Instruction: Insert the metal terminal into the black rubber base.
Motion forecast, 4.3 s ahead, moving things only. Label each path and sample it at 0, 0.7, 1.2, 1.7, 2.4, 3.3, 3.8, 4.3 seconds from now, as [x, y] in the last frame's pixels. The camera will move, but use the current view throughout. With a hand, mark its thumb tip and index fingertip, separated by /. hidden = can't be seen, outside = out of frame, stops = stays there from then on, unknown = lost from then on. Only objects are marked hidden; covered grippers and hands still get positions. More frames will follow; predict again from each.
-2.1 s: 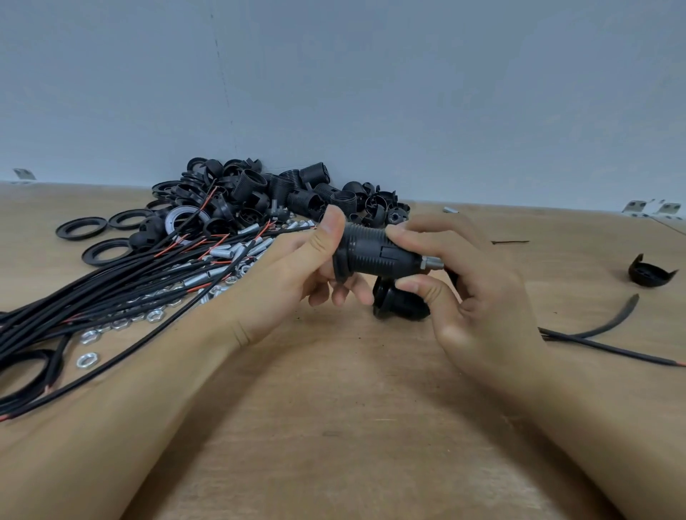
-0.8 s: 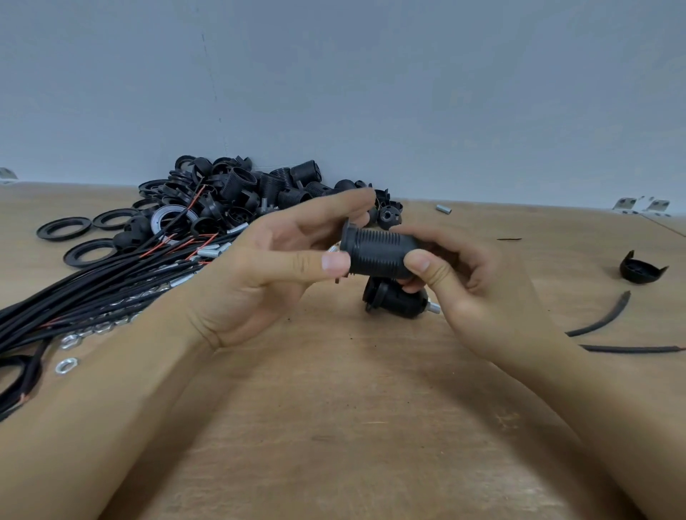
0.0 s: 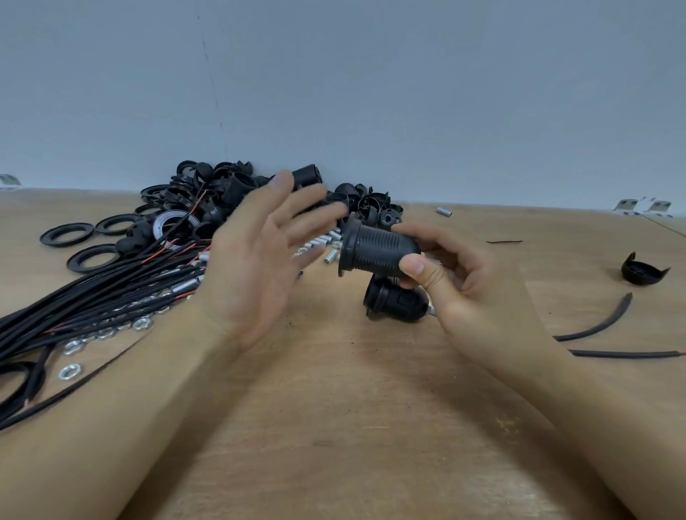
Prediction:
black lamp socket with ring and cable: [377, 250] [411, 250] [421, 247] [425, 247] [506, 247] [573, 257] stops
black lamp socket with ring and cable: [396, 300] [396, 300] [396, 300] [396, 300] [470, 259] [532, 261] stops
left hand: [282, 183]/[323, 192] [330, 210]/[370, 202] [316, 208]/[362, 202] [383, 279]/[373, 230] [359, 290]/[379, 279] [300, 262]/[319, 263] [281, 261]/[286, 256] [295, 285]/[300, 286]
right hand: [405, 259]/[391, 227] [433, 249]/[415, 224] [435, 244]/[422, 225] [441, 239]/[428, 229] [460, 275]/[478, 234] [357, 287]/[339, 257] [383, 289]/[363, 291] [384, 281]/[383, 272]

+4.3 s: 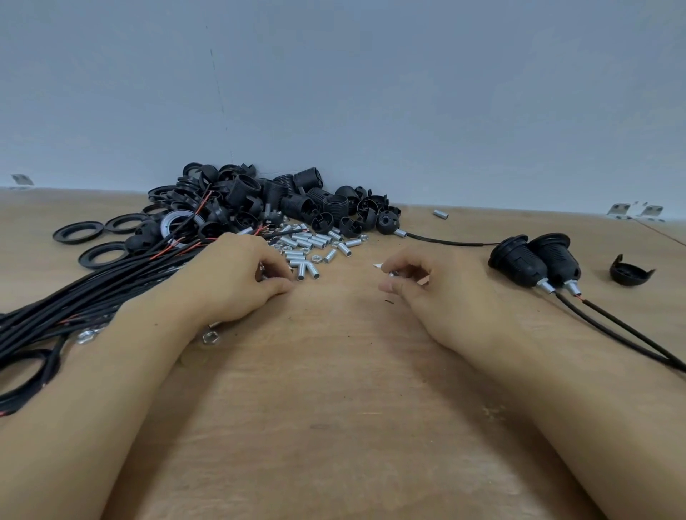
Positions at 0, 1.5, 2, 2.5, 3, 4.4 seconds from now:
threaded metal terminal tube: [391, 278] [371, 264] [370, 269] [368, 265] stops
left hand: [295, 281]/[299, 283] [359, 266]/[366, 265] [359, 269]/[370, 266] [359, 270]/[365, 260] [359, 263]/[371, 267] [361, 277]/[370, 257]
right hand: [379, 278]/[378, 270] [378, 269]/[369, 269] [377, 271]/[367, 266] [370, 264]/[370, 261] [378, 258]/[376, 255] [374, 262]/[375, 269]

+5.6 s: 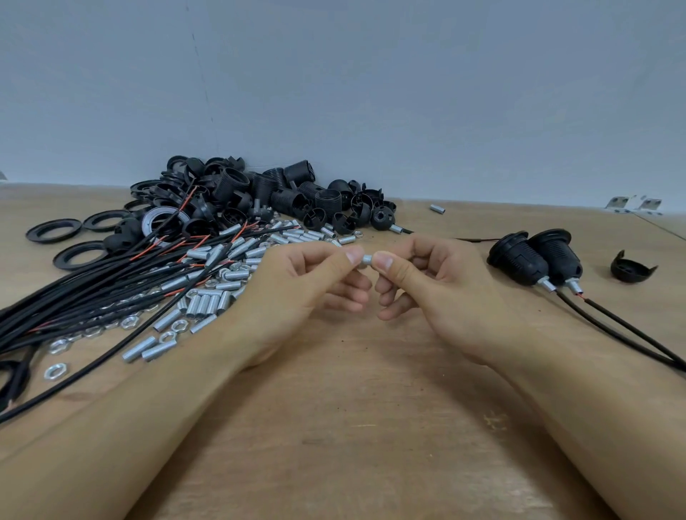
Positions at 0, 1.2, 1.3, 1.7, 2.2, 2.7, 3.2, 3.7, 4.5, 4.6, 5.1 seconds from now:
threaded metal terminal tube: [367, 259] [363, 270] [365, 267] [374, 257] [374, 258] [383, 260] [385, 259] [372, 259] [367, 265] [367, 265] [360, 264]
silver hex nut: [361, 259] hidden hidden [365, 253] [363, 256] [373, 255] [375, 257] [369, 260] [360, 263] [359, 263] [354, 264]
left hand: [358, 255]/[366, 270] [355, 264]/[366, 269] [357, 269]/[363, 258] [367, 264]/[366, 228] [371, 273]/[368, 227] [373, 268]/[376, 242] [376, 261]/[378, 245] [375, 256]/[375, 258] [361, 244]/[363, 274] [359, 246]/[361, 273] [333, 220]/[343, 292]
right hand: [374, 259]/[372, 272] [366, 268]/[371, 285] [366, 263]/[370, 286] [373, 241]/[390, 289] [374, 240]/[399, 288] [376, 245]/[408, 282] [377, 243]/[411, 286] [376, 240]/[378, 287] [374, 241]/[379, 287] [370, 247]/[375, 293] [369, 244]/[373, 292]

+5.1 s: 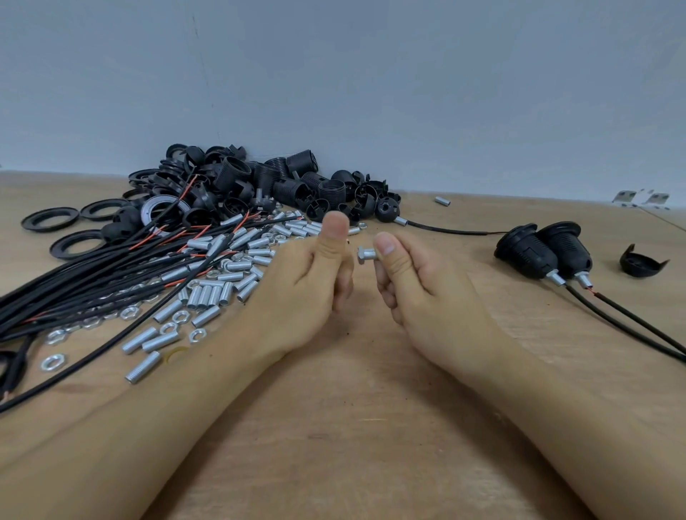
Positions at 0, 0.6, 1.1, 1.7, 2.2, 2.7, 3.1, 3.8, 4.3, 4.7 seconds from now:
threaded metal terminal tube: [369, 254] [373, 255] [368, 260] [354, 261] [432, 215] [409, 228] [397, 236] [388, 244] stops
silver hex nut: [361, 255] [364, 255] [359, 261] [345, 266] [358, 271] hidden hidden hidden hidden hidden
silver hex nut: hidden hidden hidden hidden hidden hidden hidden hidden [304, 269] [324, 259]
left hand: [341, 208]/[350, 283] [357, 229]/[352, 299] [360, 218]/[370, 279] [350, 220]/[338, 288] [317, 232]/[315, 244] [330, 247]/[343, 243] [284, 231]/[292, 227] [302, 254]/[318, 252] [306, 259]/[300, 258] [304, 264]/[309, 261]
right hand: [378, 234]/[382, 283] [380, 232]/[384, 282] [376, 238]/[381, 284] [368, 242]/[376, 276] [450, 200]/[428, 240] [426, 213]/[410, 253] [413, 220]/[398, 258] [404, 228]/[390, 265] [405, 226]/[392, 265] [400, 230]/[388, 264]

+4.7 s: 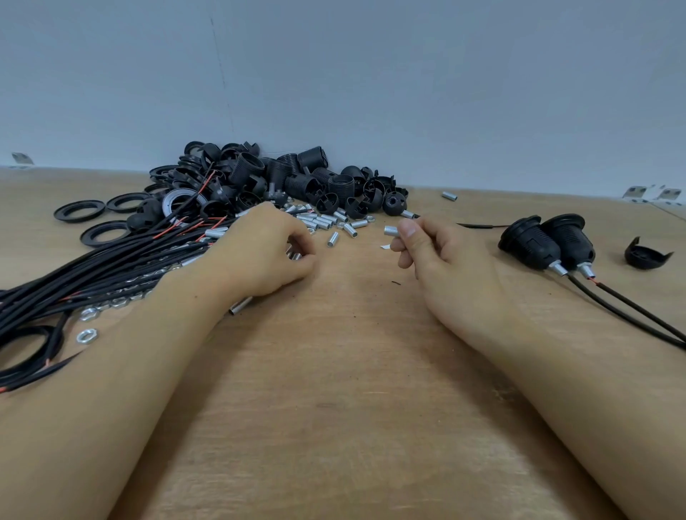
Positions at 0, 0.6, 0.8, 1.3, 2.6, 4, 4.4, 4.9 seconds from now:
threaded metal terminal tube: [391, 231] [380, 226] [382, 233] [382, 239] [383, 238] [386, 237] [386, 237] [379, 240]
silver hex nut: [333, 247] [372, 224] [372, 229] [371, 237] [375, 234] hidden hidden [374, 238]
black domed base cap: hidden hidden hidden hidden hidden hidden [226, 210] [356, 240]
left hand: [314, 253]/[318, 251] [365, 223]/[375, 219] [363, 231]/[375, 228] [364, 234]/[375, 240] [343, 255]/[365, 200] [214, 214]/[210, 202] [233, 211]/[228, 197] [361, 260]/[368, 220]
right hand: [405, 219]/[393, 251] [384, 232]/[375, 230] [382, 239]/[374, 229] [386, 243]/[379, 241] [389, 225]/[378, 261] [390, 232]/[382, 260] [390, 232]/[382, 260] [379, 250]/[376, 254]

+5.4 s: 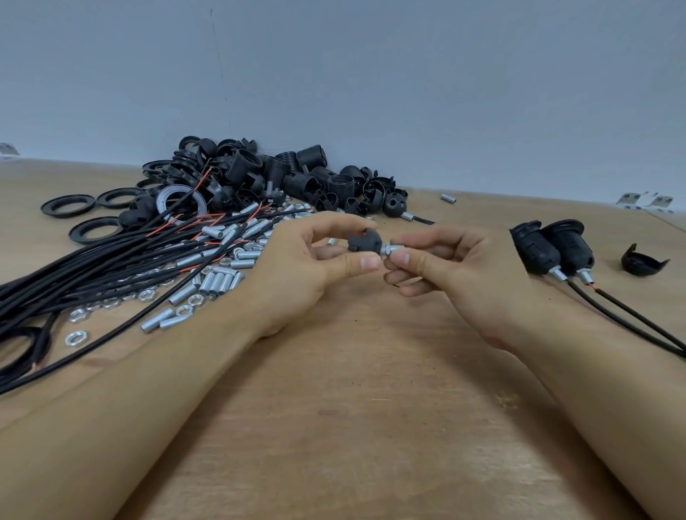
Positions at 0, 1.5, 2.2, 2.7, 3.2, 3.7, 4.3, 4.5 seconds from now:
threaded metal terminal tube: [392, 250] [390, 251] [388, 253] [383, 249] [397, 251] [390, 245] [398, 284] [400, 295]
silver hex nut: [386, 250] [378, 250] [385, 253] [380, 249] [387, 251] [386, 246] [392, 280] [394, 291]
black domed base cap: [366, 243] [359, 252] [370, 256] [367, 249] [373, 256] [371, 249] [364, 279] [380, 281]
left hand: [376, 262]/[375, 231] [368, 213]/[372, 271] [373, 235]/[376, 264] [372, 221]/[375, 262] [380, 237]/[377, 259] [375, 241]/[379, 240] [222, 243]/[215, 254] [253, 184]/[246, 191]
right hand: [393, 254]/[389, 243] [391, 250]/[388, 252] [393, 231]/[396, 272] [394, 228]/[392, 266] [402, 219]/[396, 269] [392, 235]/[399, 271] [382, 265]/[397, 292] [380, 255]/[386, 270]

